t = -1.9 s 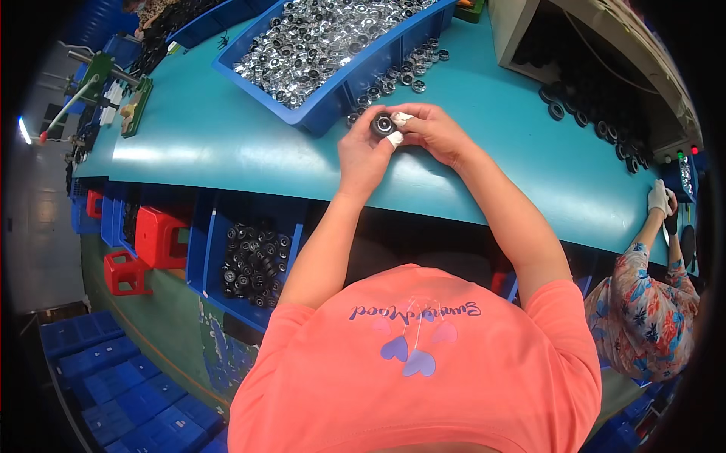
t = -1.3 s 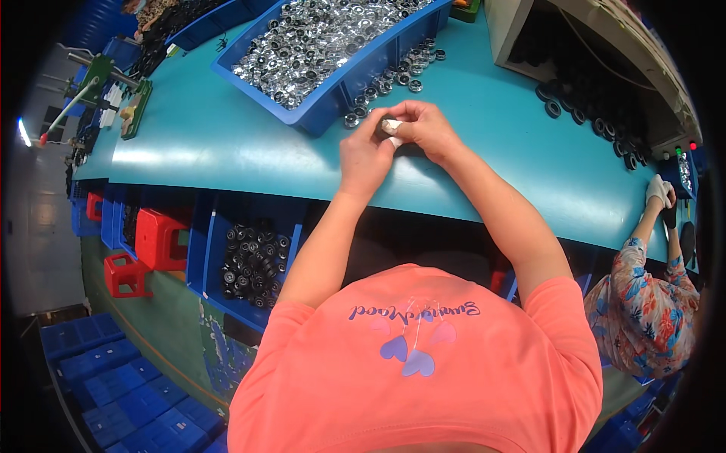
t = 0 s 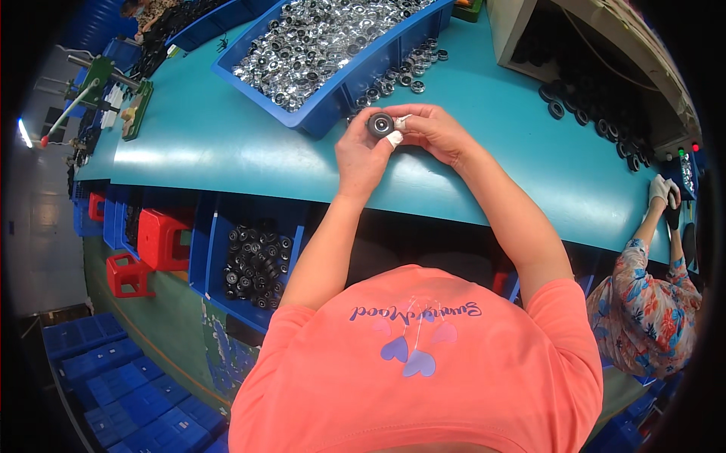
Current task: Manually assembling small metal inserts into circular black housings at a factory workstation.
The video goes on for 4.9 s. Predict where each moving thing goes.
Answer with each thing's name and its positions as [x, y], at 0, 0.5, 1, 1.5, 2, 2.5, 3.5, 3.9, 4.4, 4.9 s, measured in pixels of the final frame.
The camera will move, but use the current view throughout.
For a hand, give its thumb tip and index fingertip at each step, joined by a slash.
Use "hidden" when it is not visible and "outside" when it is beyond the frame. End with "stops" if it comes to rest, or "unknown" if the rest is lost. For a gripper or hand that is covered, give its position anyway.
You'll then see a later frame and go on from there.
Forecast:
black wheel with metal insert: [381, 125] [270, 205] [278, 219] [275, 220] hidden hidden hidden hidden hidden hidden
black ring housing: hidden hidden hidden hidden [424, 105] [377, 142] [373, 141] [377, 142] [377, 138] [372, 139]
left hand: [398, 135]/[385, 112] [287, 208]/[273, 188] [295, 228]/[272, 202] [294, 228]/[273, 206] [273, 222]/[260, 201] [392, 160]/[379, 126] [386, 156]/[374, 127] [391, 155]/[376, 125] [377, 145]/[379, 125] [350, 138]/[375, 124]
right hand: [400, 123]/[384, 115] [464, 87]/[461, 76] [524, 58]/[536, 47] [534, 66]/[541, 61] [433, 110]/[423, 95] [408, 116]/[405, 101] [416, 114]/[411, 104] [404, 147]/[388, 130] [403, 142]/[389, 125] [409, 133]/[394, 118]

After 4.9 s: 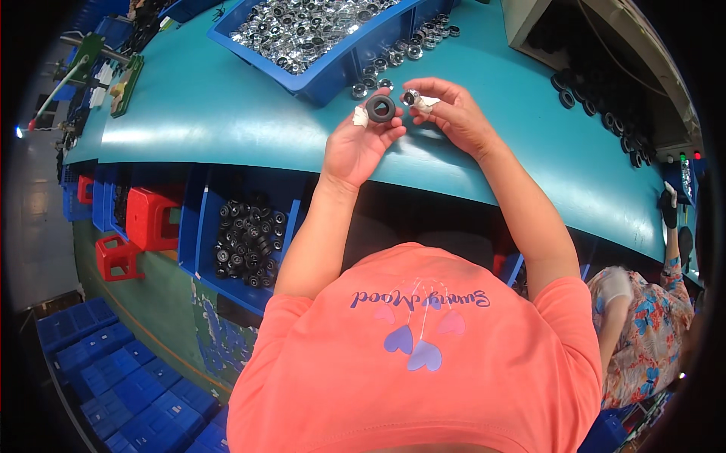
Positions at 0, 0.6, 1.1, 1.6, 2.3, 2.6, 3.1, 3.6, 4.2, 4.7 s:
chrome metal insert: [410, 99] [409, 99] [408, 103] [407, 105] [394, 112] [393, 114] [380, 117] [388, 115] [391, 109] [392, 109]
left hand: [357, 106]/[384, 93] [358, 107]/[383, 93] [356, 108]/[383, 93] [357, 108]/[382, 94] [367, 109]/[388, 94] [372, 113]/[389, 95] [386, 118]/[387, 102] [391, 114]/[393, 100] [397, 105]/[397, 94] [390, 102]/[394, 91]
right hand: [422, 105]/[405, 88] [423, 110]/[405, 89] [413, 115]/[403, 93] [411, 118]/[404, 96] [403, 122]/[398, 99] [402, 125]/[396, 104] [406, 122]/[392, 97] [406, 121]/[392, 106] [409, 120]/[394, 105] [408, 114]/[393, 104]

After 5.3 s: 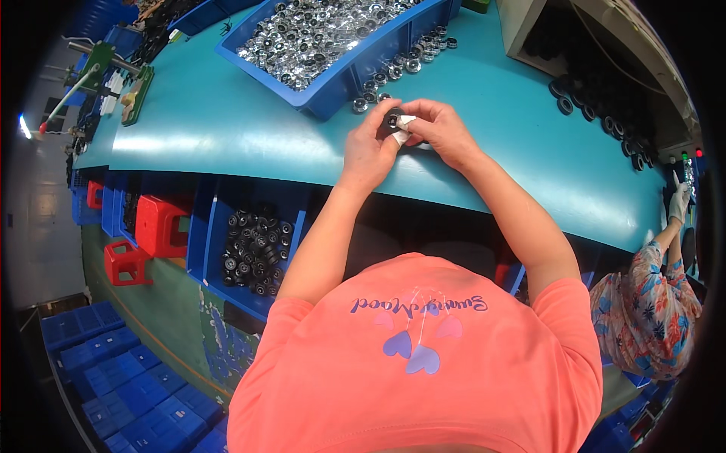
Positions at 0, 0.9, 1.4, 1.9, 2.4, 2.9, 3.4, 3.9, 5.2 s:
left hand: [401, 136]/[397, 103] [380, 120]/[397, 113] [384, 118]/[395, 108] [405, 135]/[399, 103] [403, 135]/[397, 103] [402, 135]/[396, 105] [397, 126]/[390, 103] [384, 123]/[388, 101] [399, 133]/[392, 103]
right hand: [404, 121]/[396, 115] [394, 130]/[390, 128] [399, 118]/[388, 117] [403, 112]/[391, 111] [407, 107]/[396, 104] [407, 113]/[394, 105] [412, 120]/[400, 95] [405, 121]/[393, 114] [408, 123]/[395, 98]

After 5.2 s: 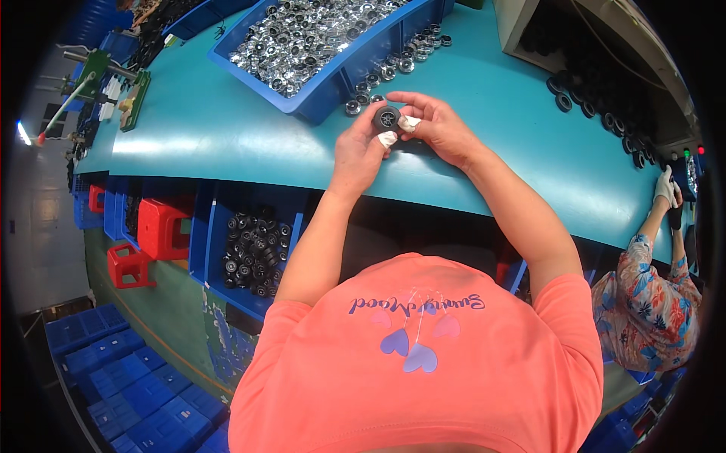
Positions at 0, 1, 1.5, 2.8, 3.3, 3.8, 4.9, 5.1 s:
black ring housing: [387, 119] [384, 118] [393, 121] [388, 130] [337, 148] hidden hidden hidden
chrome metal insert: [387, 119] [384, 117] [394, 121] [389, 128] [337, 148] hidden hidden hidden
left hand: [392, 136]/[385, 105] [374, 119]/[385, 105] [391, 126]/[392, 105] [402, 141]/[386, 113] [358, 156]/[339, 130] [238, 235]/[222, 221] [387, 158]/[366, 131] [387, 160]/[366, 132]
right hand: [401, 126]/[388, 99] [397, 116]/[387, 105] [402, 114]/[395, 102] [398, 119]/[394, 128] [425, 128]/[420, 115] [529, 50]/[540, 52] [381, 111]/[376, 92] [382, 111]/[381, 95]

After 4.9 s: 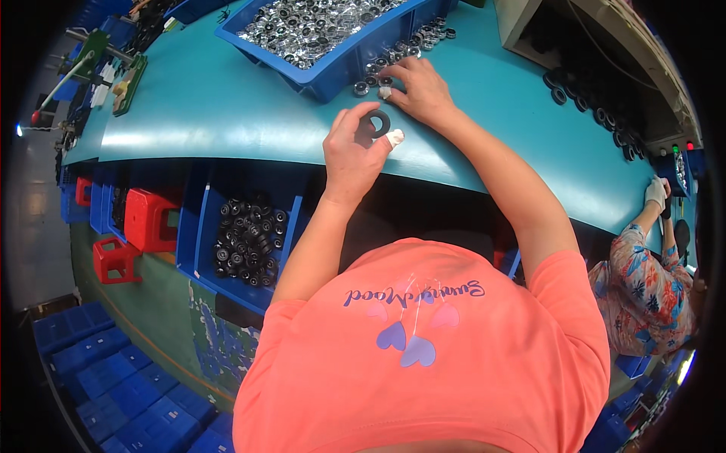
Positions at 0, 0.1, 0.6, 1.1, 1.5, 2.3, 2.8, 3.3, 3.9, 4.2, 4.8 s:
black ring housing: [375, 123] [376, 124] [379, 119] [385, 116] [389, 114] [390, 113] [390, 115] [390, 117] [390, 117] [390, 117] [398, 112]
chrome metal insert: [386, 82] [388, 81] [416, 97] [424, 95] [407, 111] [418, 97] [401, 109] [397, 116] [396, 118] [394, 119] [401, 111]
left hand: [398, 134]/[378, 107] [397, 136]/[378, 108] [353, 111]/[389, 104] [361, 110]/[392, 101] [372, 107]/[395, 97] [372, 109]/[394, 99] [375, 108]/[398, 100] [393, 117]/[396, 102] [395, 118]/[395, 100] [394, 118]/[396, 104] [400, 111]/[402, 102]
right hand: [388, 94]/[384, 76] [389, 94]/[388, 79] [412, 111]/[409, 91] [419, 104]/[413, 85] [407, 124]/[407, 104] [419, 112]/[418, 97] [405, 124]/[408, 116] [410, 128]/[406, 117] [408, 125]/[401, 117] [410, 116]/[401, 104] [412, 119]/[404, 118]

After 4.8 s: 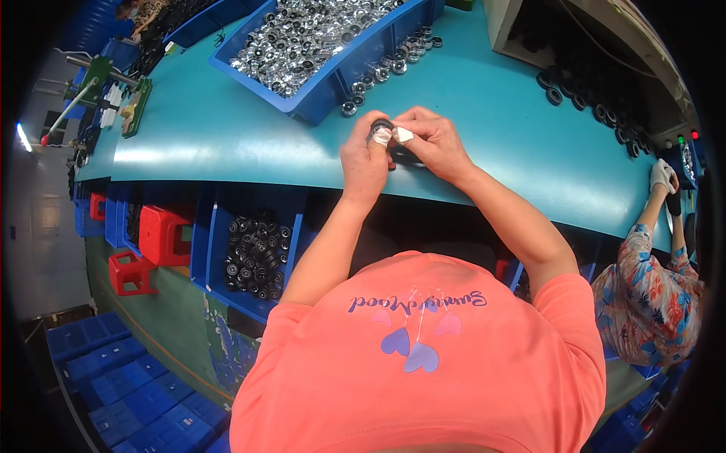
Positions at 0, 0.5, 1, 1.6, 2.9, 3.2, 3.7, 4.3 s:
left hand: [385, 130]/[387, 121] [383, 127]/[386, 111] [383, 127]/[383, 119] [378, 127]/[381, 117] [394, 142]/[392, 113] [392, 141]/[390, 113] [402, 140]/[392, 112] [405, 141]/[390, 108]
right hand: [396, 138]/[389, 137] [397, 130]/[387, 119] [399, 138]/[388, 125] [395, 136]/[386, 127] [391, 131]/[393, 128] [392, 129]/[391, 125] [399, 126]/[392, 122] [402, 120]/[390, 115]

